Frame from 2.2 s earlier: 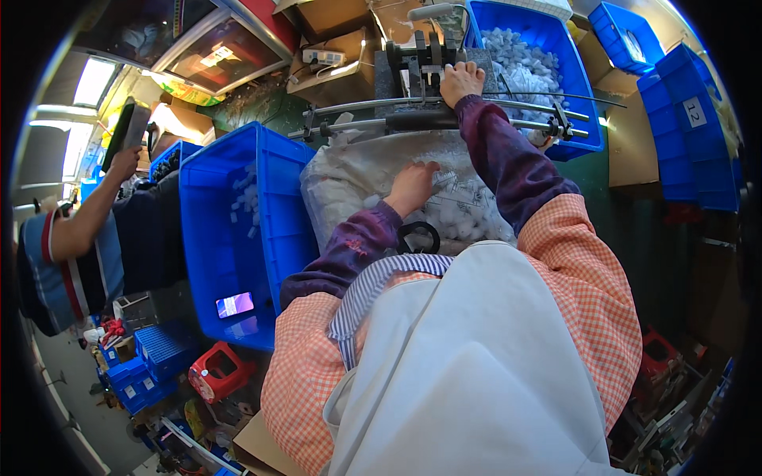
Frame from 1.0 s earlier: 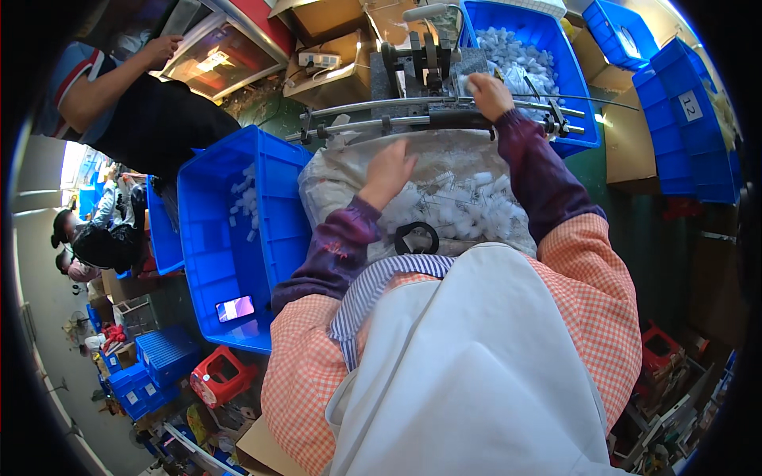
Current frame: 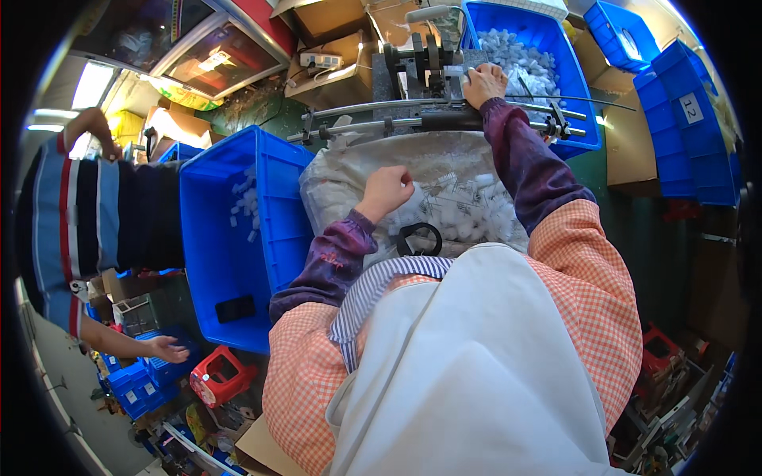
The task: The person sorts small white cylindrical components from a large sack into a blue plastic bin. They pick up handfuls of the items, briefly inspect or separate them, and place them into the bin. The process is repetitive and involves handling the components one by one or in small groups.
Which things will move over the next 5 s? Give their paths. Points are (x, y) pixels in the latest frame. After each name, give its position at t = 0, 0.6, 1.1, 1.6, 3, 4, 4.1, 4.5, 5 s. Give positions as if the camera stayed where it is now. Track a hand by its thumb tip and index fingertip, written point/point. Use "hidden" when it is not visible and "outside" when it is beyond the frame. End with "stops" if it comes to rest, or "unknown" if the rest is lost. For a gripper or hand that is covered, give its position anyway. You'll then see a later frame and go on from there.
sliding machine carriage with black sleeve: (452, 120) (457, 120) (462, 120) (462, 120) (436, 121) (461, 120) stops
small white cylindrical component: (456, 71) (463, 72) (525, 81) hidden hidden hidden hidden hidden hidden
small white cylindrical component: (411, 181) (403, 165) (439, 152) (467, 73) (440, 71) hidden hidden hidden hidden
small white cylindrical component: hidden hidden hidden (412, 195) (396, 170) (471, 76) (467, 71) (460, 71) (461, 71)
left hand: (408, 181)/(406, 178) (399, 172)/(401, 164) (438, 162)/(443, 151) (412, 205)/(409, 182) (391, 168)/(396, 158) (416, 162)/(408, 145) (401, 185)/(397, 169) (400, 195)/(396, 183) (400, 195)/(395, 183)
right hand: (461, 80)/(468, 75) (473, 77)/(475, 74) (521, 94)/(522, 79) (470, 78)/(469, 74) (453, 80)/(456, 75) (473, 83)/(469, 78) (471, 73)/(470, 70) (464, 74)/(462, 69) (464, 74)/(461, 68)

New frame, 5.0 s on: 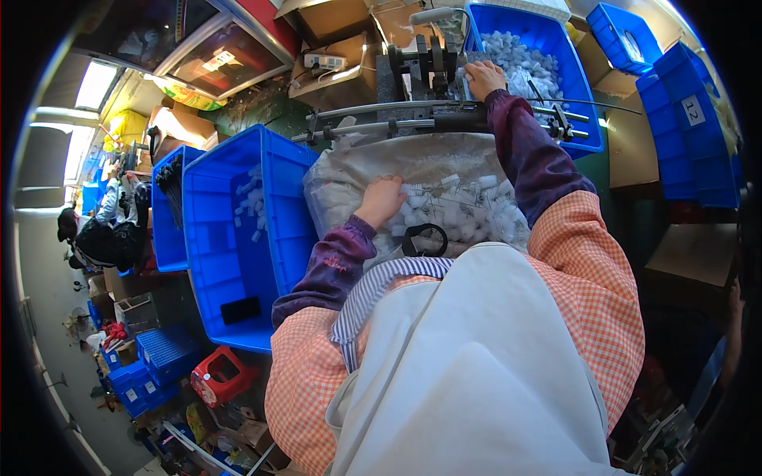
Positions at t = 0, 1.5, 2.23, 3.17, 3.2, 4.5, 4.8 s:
small white cylindrical component: hidden (402, 186) (395, 177) (474, 84) (473, 80) (477, 70) (474, 66)
left hand: (403, 196)/(399, 184) (400, 189)/(402, 179) (389, 178)/(392, 169) (421, 174)/(412, 158) (416, 188)/(406, 171) (419, 200)/(417, 185) (419, 200)/(417, 185)
right hand: (467, 76)/(464, 70) (474, 81)/(480, 75) (469, 83)/(470, 77) (469, 96)/(462, 90) (472, 87)/(468, 82) (477, 78)/(483, 77) (479, 73)/(482, 74)

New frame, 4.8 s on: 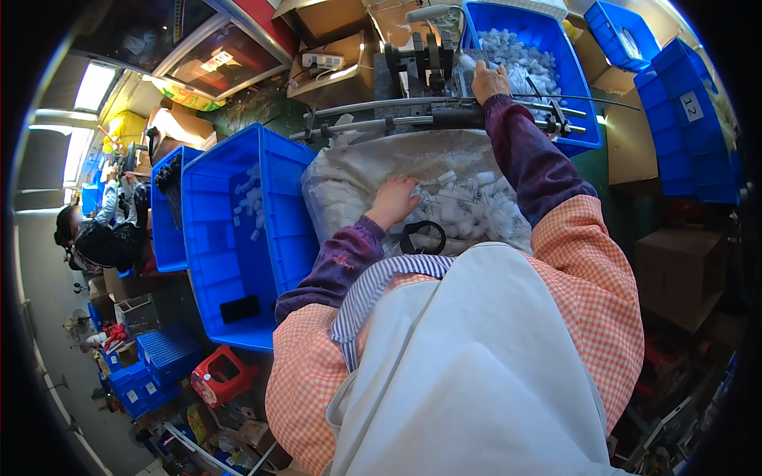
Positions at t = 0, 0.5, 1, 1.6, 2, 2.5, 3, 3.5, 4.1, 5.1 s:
sliding machine carriage with black sleeve: (462, 118) (462, 118) (462, 118) (462, 118) (462, 118) (462, 118) (461, 117) (427, 120) (463, 119) (463, 119)
small white cylindrical component: (472, 63) (457, 157) (482, 109) (466, 70) (465, 69) (463, 69) (466, 70) (440, 72) hidden hidden
left hand: (417, 198)/(416, 183) (441, 155)/(439, 151) (193, 263)/(295, 295) (124, 385)/(253, 393) (121, 356)/(255, 390) (134, 391)/(272, 426) (155, 431)/(262, 411) (151, 433)/(265, 426) outside (419, 183)/(435, 158)
right hand: (476, 70)/(480, 71) (480, 155)/(474, 149) (485, 114)/(484, 100) (470, 73)/(471, 67) (467, 72)/(469, 67) (465, 71)/(466, 65) (471, 80)/(478, 73) (448, 78)/(451, 70) (488, 73)/(485, 68) (512, 114)/(513, 103)

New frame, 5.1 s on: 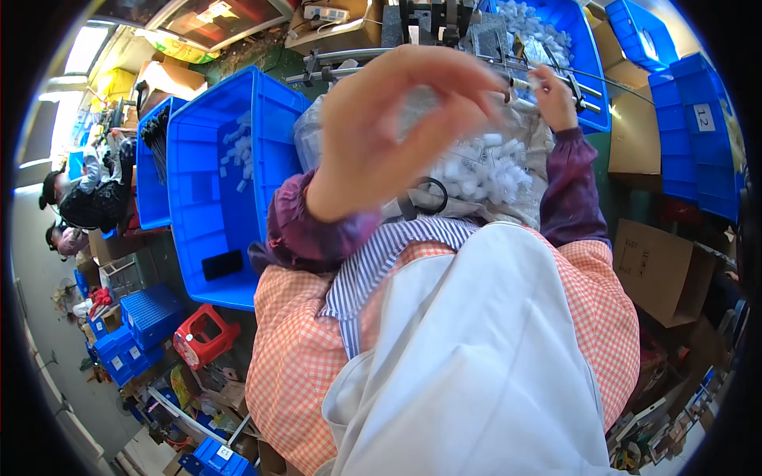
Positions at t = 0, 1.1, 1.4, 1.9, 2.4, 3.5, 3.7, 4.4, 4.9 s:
large white woven sack: (435, 161) (427, 158) (430, 160) (436, 175) (442, 178) (426, 181) (420, 154) stops
small white cylindrical component: hidden (475, 121) (487, 105) (516, 183) (513, 159) hidden hidden hidden hidden
left hand: (457, 110)/(475, 87) (411, 193)/(398, 174) (413, 220)/(410, 197) (421, 218)/(413, 210) (423, 249)/(426, 240) (406, 179)/(421, 157) (400, 155)/(420, 136) (394, 136)/(414, 118) (397, 139)/(407, 110)
right hand: (528, 79)/(530, 68) (477, 129)/(474, 117) (499, 124)/(496, 117) (514, 196)/(518, 179) (498, 199)/(513, 155) (455, 142)/(454, 103) (470, 143)/(469, 107) (494, 112)/(488, 100) (481, 110)/(476, 102)

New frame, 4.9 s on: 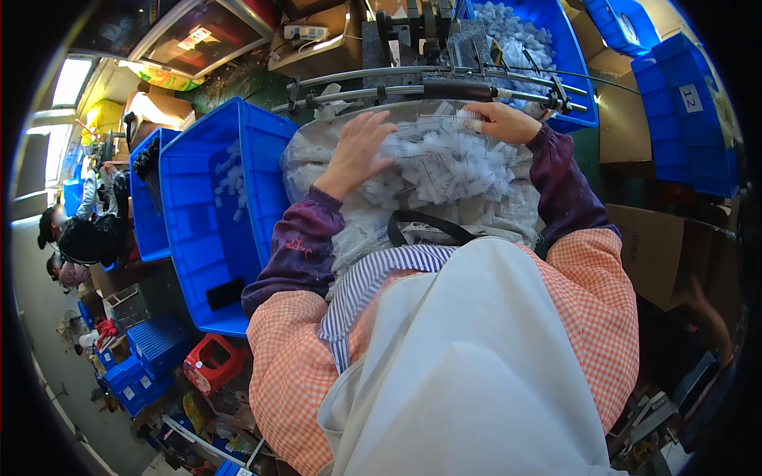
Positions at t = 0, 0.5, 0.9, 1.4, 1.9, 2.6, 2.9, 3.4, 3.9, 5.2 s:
sliding machine carriage with black sleeve: (456, 89) (456, 89) (456, 89) (456, 89) (456, 89) (456, 89) (454, 88) (436, 87) (463, 86) (463, 86)
small white cylindrical component: (469, 119) (459, 131) (469, 53) (457, 40) (458, 40) (462, 40) (456, 40) (440, 40) (540, 31) hidden
small white cylindrical component: hidden hidden (421, 137) (416, 140) (414, 138) (415, 140) (402, 127) (388, 119) (426, 109) (458, 40)
left hand: (387, 160)/(395, 131) (455, 142)/(454, 116) (423, 138)/(422, 126) (414, 140)/(416, 134) (415, 138)/(416, 131) (417, 138)/(417, 133) (409, 130)/(410, 122) (397, 116)/(396, 111) (419, 102)/(418, 98) (435, 163)/(442, 151)
right hand: (467, 124)/(463, 116) (459, 137)/(457, 127) (472, 54)/(469, 47) (461, 43)/(459, 36) (460, 42)/(459, 35) (466, 43)/(470, 38) (463, 49)/(472, 43) (453, 49)/(455, 43) (527, 39)/(528, 37) (462, 43)/(461, 37)

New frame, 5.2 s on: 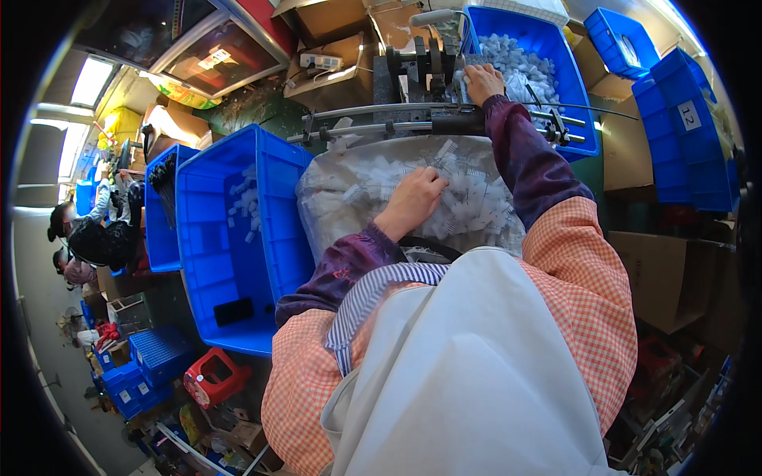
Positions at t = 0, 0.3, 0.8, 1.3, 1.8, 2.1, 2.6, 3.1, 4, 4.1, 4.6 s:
sliding machine carriage with black sleeve: (461, 124) (461, 124) (461, 124) (460, 124) (435, 124) (463, 125) (463, 125) (463, 125) (446, 125) (432, 124) (463, 125)
small white cylindrical component: (463, 75) (463, 75) (462, 75) (463, 76) (441, 76) (480, 77) hidden hidden hidden hidden hidden
small white cylindrical component: (438, 178) (438, 178) (420, 172) (425, 163) (432, 159) (440, 156) (460, 125) (461, 75) (450, 76) (437, 75) (467, 77)
left hand: (439, 197)/(445, 185) (437, 193)/(444, 182) (420, 174)/(426, 162) (425, 170)/(427, 152) (429, 164)/(425, 151) (432, 158)/(427, 147) (454, 132)/(447, 120) (455, 189)/(457, 181) (437, 167)/(437, 161) (437, 167)/(437, 160) (436, 160)/(437, 154)
right hand: (467, 78)/(466, 72) (465, 78)/(466, 72) (465, 77)/(464, 73) (471, 84)/(477, 80) (452, 84)/(456, 79) (483, 81)/(483, 79) (473, 118)/(460, 102) (468, 79)/(464, 74) (458, 84)/(465, 80) (448, 83)/(454, 79) (478, 83)/(480, 79)

